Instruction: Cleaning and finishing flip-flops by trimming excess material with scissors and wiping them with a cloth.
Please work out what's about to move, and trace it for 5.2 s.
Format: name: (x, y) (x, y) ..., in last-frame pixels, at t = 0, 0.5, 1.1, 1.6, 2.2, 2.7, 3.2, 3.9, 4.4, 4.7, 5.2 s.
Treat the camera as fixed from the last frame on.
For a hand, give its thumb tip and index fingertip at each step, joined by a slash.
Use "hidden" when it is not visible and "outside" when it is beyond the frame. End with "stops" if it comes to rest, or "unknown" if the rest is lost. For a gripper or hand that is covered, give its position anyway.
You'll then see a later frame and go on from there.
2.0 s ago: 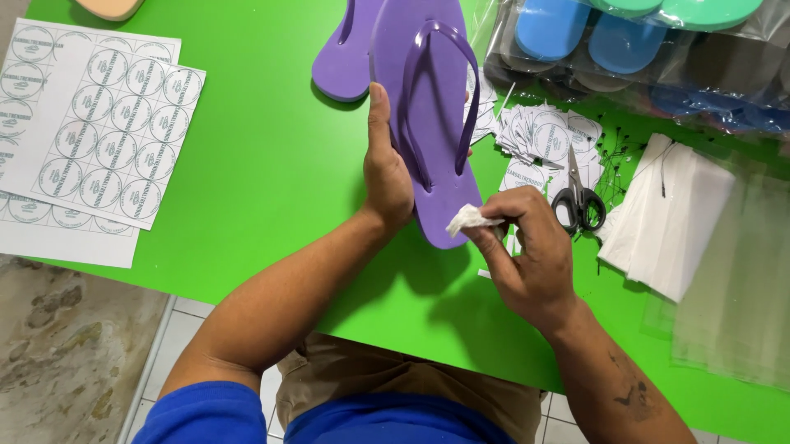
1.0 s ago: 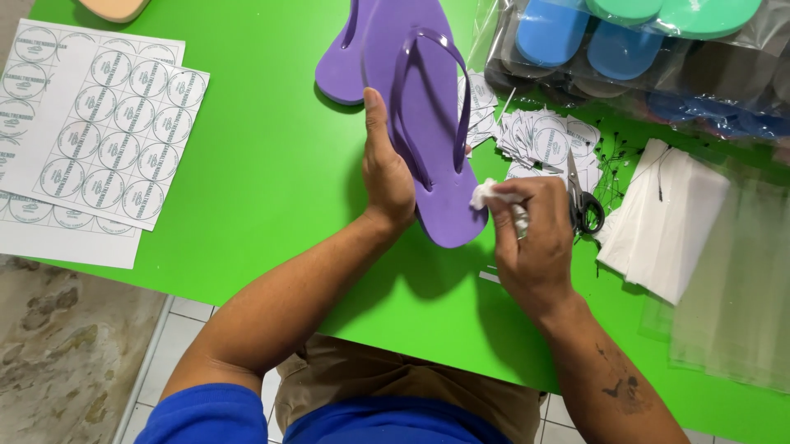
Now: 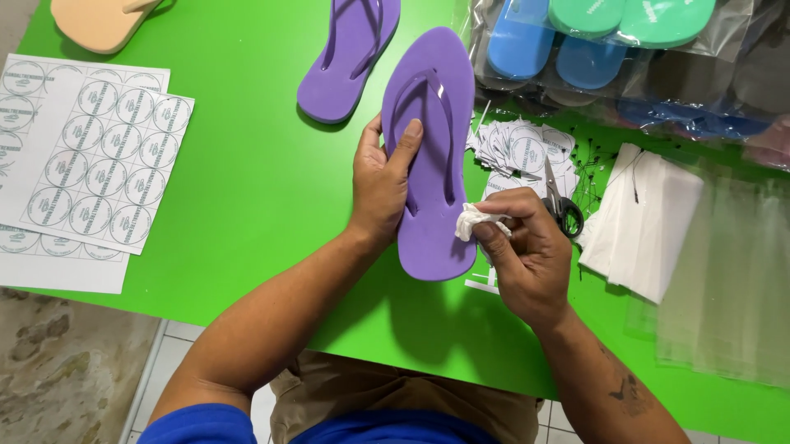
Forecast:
purple flip-flop: (431, 154) (479, 203) (493, 270) (481, 257) (469, 194) (434, 147) (430, 160) (459, 137) (488, 217) (477, 248) (480, 217)
crumpled white wiping cloth: (475, 222) (548, 180) (528, 193) (584, 185) (563, 171) (483, 246) (496, 246) (568, 213) (627, 242) (596, 209) (613, 164)
left hand: (415, 119)/(403, 108) (478, 167)/(468, 124) (499, 266)/(519, 176) (488, 246)/(505, 158) (472, 170)/(466, 129) (425, 122)/(405, 105) (401, 107)/(388, 97) (335, 84)/(344, 88) (408, 169)/(433, 170) (481, 254)/(484, 244) (488, 220)/(484, 211)
right hand: (483, 221)/(483, 204) (555, 190)/(560, 175) (533, 196)/(523, 186) (587, 188)/(571, 178) (575, 171)/(570, 154) (485, 243)/(481, 228) (468, 228)/(463, 244) (563, 176)/(559, 209) (607, 198)/(649, 235) (610, 160)/(583, 213) (603, 153)/(614, 148)

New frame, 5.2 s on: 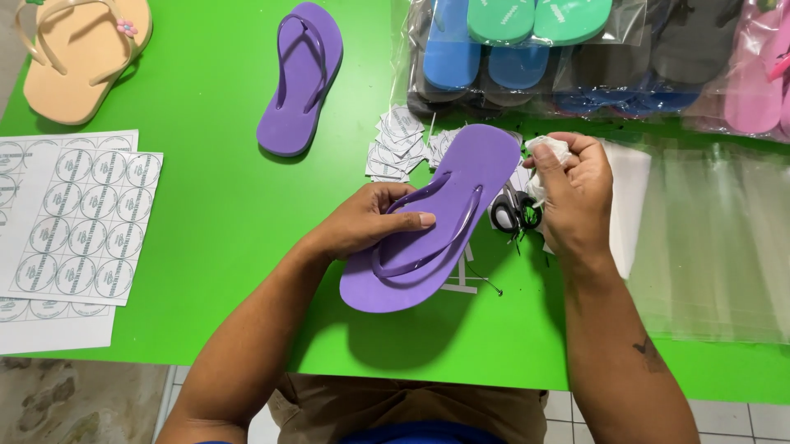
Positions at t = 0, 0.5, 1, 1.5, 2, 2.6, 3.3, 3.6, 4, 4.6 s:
purple flip-flop: (432, 222) (428, 211) (394, 173) (342, 146) (345, 139) (385, 152) (408, 270) (407, 257) (262, 251) (198, 259)
crumpled white wiping cloth: (547, 154) (505, 158) (462, 194) (422, 229) (449, 241) (480, 255) (500, 253) (493, 246) (490, 227) (486, 249)
left hand: (438, 223)/(436, 216) (437, 210)/(433, 205) (408, 166)/(404, 165) (358, 133)/(355, 143) (357, 135)/(348, 130) (392, 157)/(393, 143) (421, 242)/(439, 223) (422, 211)/(426, 220) (277, 186)/(272, 159) (251, 209)/(207, 168)
right hand: (534, 145)/(546, 139) (506, 155)/(517, 156) (462, 198)/(465, 190) (416, 239)/(425, 232) (433, 205)/(437, 209) (469, 182)/(471, 213) (461, 203)/(479, 232) (467, 188)/(468, 205) (481, 177)/(478, 188) (465, 190)/(465, 198)

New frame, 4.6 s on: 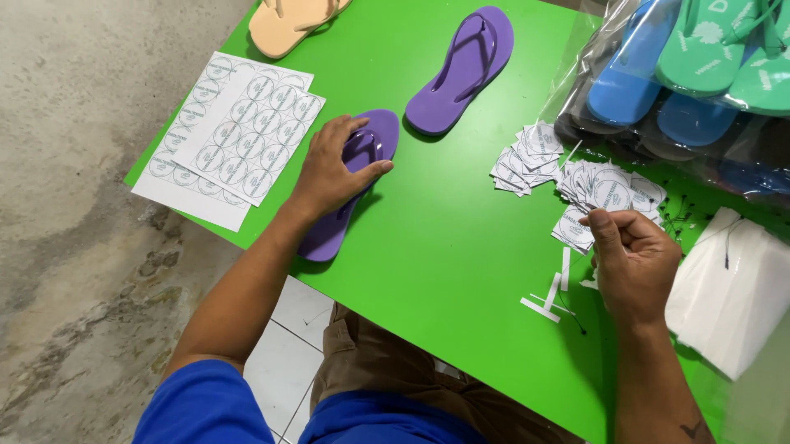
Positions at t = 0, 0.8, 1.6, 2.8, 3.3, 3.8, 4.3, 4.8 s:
purple flip-flop: (349, 185) (377, 188) stops
purple flip-flop: (462, 69) (462, 69) (612, 138) (563, 237) (559, 225) (555, 252) (548, 228) (553, 242)
crumpled white wiping cloth: (591, 279) (597, 249) (621, 263) (635, 247) (627, 262) (661, 209) (598, 203) (631, 203)
left hand: (388, 165)/(367, 120) (462, 124)/(430, 75) (559, 238)/(525, 140) (592, 203)/(589, 188) (594, 188)/(579, 189) (604, 216)/(586, 216) (585, 187)/(572, 191) (591, 216)/(590, 213)
right hand: (593, 215)/(588, 224) (562, 224)/(565, 234) (677, 208)/(632, 190) (595, 206)/(589, 222) (652, 203)/(630, 200) (635, 203)/(661, 200) (605, 209)/(604, 192) (662, 205)/(670, 197)

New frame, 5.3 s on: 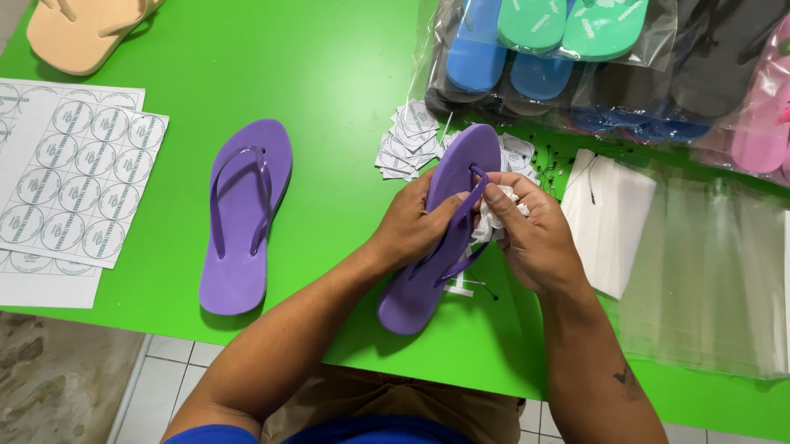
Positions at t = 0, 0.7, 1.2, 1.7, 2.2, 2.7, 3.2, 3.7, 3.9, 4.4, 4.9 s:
purple flip-flop: (442, 229) (433, 208) (423, 204) (436, 212) (443, 209) (432, 204) (450, 199) (446, 221) (449, 226) (452, 244) (453, 228)
crumpled white wiping cloth: (497, 210) (476, 230) (476, 215) (527, 198) (501, 209) (505, 213) (509, 217) (505, 192) (463, 209) (532, 169) (559, 157)
left hand: (470, 190)/(467, 184) (429, 154)/(433, 159) (399, 133)/(431, 135) (454, 161)/(459, 113) (471, 181)/(464, 115) (438, 154)/(438, 114) (483, 187)/(477, 159) (480, 231)/(480, 182) (479, 238)/(482, 187) (480, 266)/(501, 199) (494, 245)/(487, 214)
right hand: (489, 186)/(480, 178) (486, 190)/(474, 176) (487, 183)/(474, 167) (519, 175)/(512, 172) (519, 183)/(482, 184) (446, 217)/(431, 231) (532, 202)/(494, 189) (494, 204)/(521, 188) (463, 213)/(468, 207) (522, 170)/(541, 163) (548, 161)/(575, 160)

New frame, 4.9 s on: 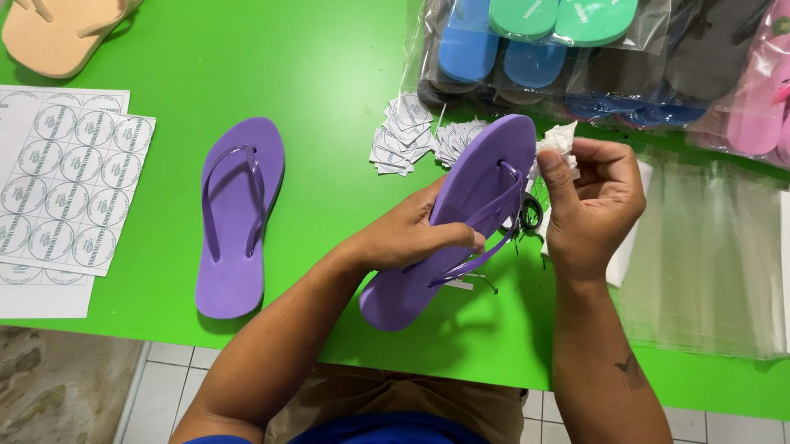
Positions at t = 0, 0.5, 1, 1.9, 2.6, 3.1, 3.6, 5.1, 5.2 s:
purple flip-flop: (453, 223) (449, 219) (446, 211) (439, 193) (437, 176) (393, 141) (377, 146) (382, 142) (396, 146)
crumpled white wiping cloth: (557, 147) (546, 149) (504, 160) (484, 170) (465, 188) (410, 231) (410, 218) (404, 266) (440, 222)
left hand: (494, 239)/(486, 207) (476, 221)/(490, 207) (458, 204)/(477, 194) (441, 183)/(456, 170) (443, 186)/(451, 143) (397, 128)/(403, 95) (342, 111)/(381, 99) (348, 103)/(380, 95) (375, 111)/(391, 100)
right hand: (546, 151)/(573, 149) (533, 150)/(538, 152) (505, 170)/(507, 147) (493, 178)/(494, 162) (465, 192)/(469, 170) (418, 239)/(410, 223) (404, 248)/(416, 212) (408, 280)/(407, 268) (442, 237)/(441, 225)

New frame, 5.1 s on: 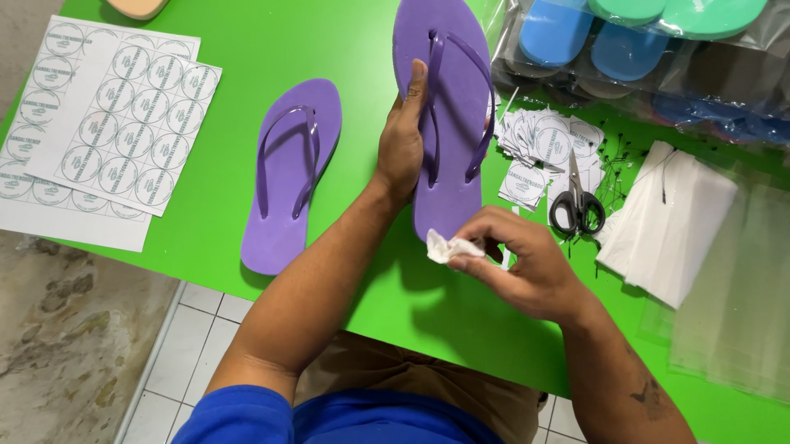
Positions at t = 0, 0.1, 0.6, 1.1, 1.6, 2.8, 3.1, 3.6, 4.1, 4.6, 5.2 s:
purple flip-flop: (289, 176) (289, 176) (289, 176) (289, 176) (289, 176) (289, 176) (289, 176) (289, 176) (289, 176) (289, 176) (290, 159)
purple flip-flop: (444, 117) (458, 123) (500, 223) (480, 165) (448, 127) (487, 243) (484, 252) (480, 218) (477, 189) (499, 212) (499, 260)
crumpled white wiping cloth: (449, 248) (496, 208) (630, 144) (550, 184) (505, 210) hidden hidden (559, 204) hidden hidden hidden
left hand: (419, 70)/(449, 67) (446, 82)/(459, 73) (537, 196)/(537, 183) (497, 117)/(486, 115) (433, 81)/(435, 64) (543, 179)/(527, 188) (550, 181)/(509, 211) (488, 104)/(462, 170) (438, 80)/(439, 153) (429, 92)/(467, 118) (326, 189)/(243, 134)
right hand: (452, 263)/(452, 251) (496, 224)/(496, 211) (642, 148)/(627, 133) (541, 176)/(555, 174) (494, 215)/(501, 206) (569, 165)/(567, 203) (572, 165)/(570, 217) (647, 147)/(579, 141) (492, 212)/(543, 147) (515, 255)/(543, 217) (517, 302)/(554, 253)

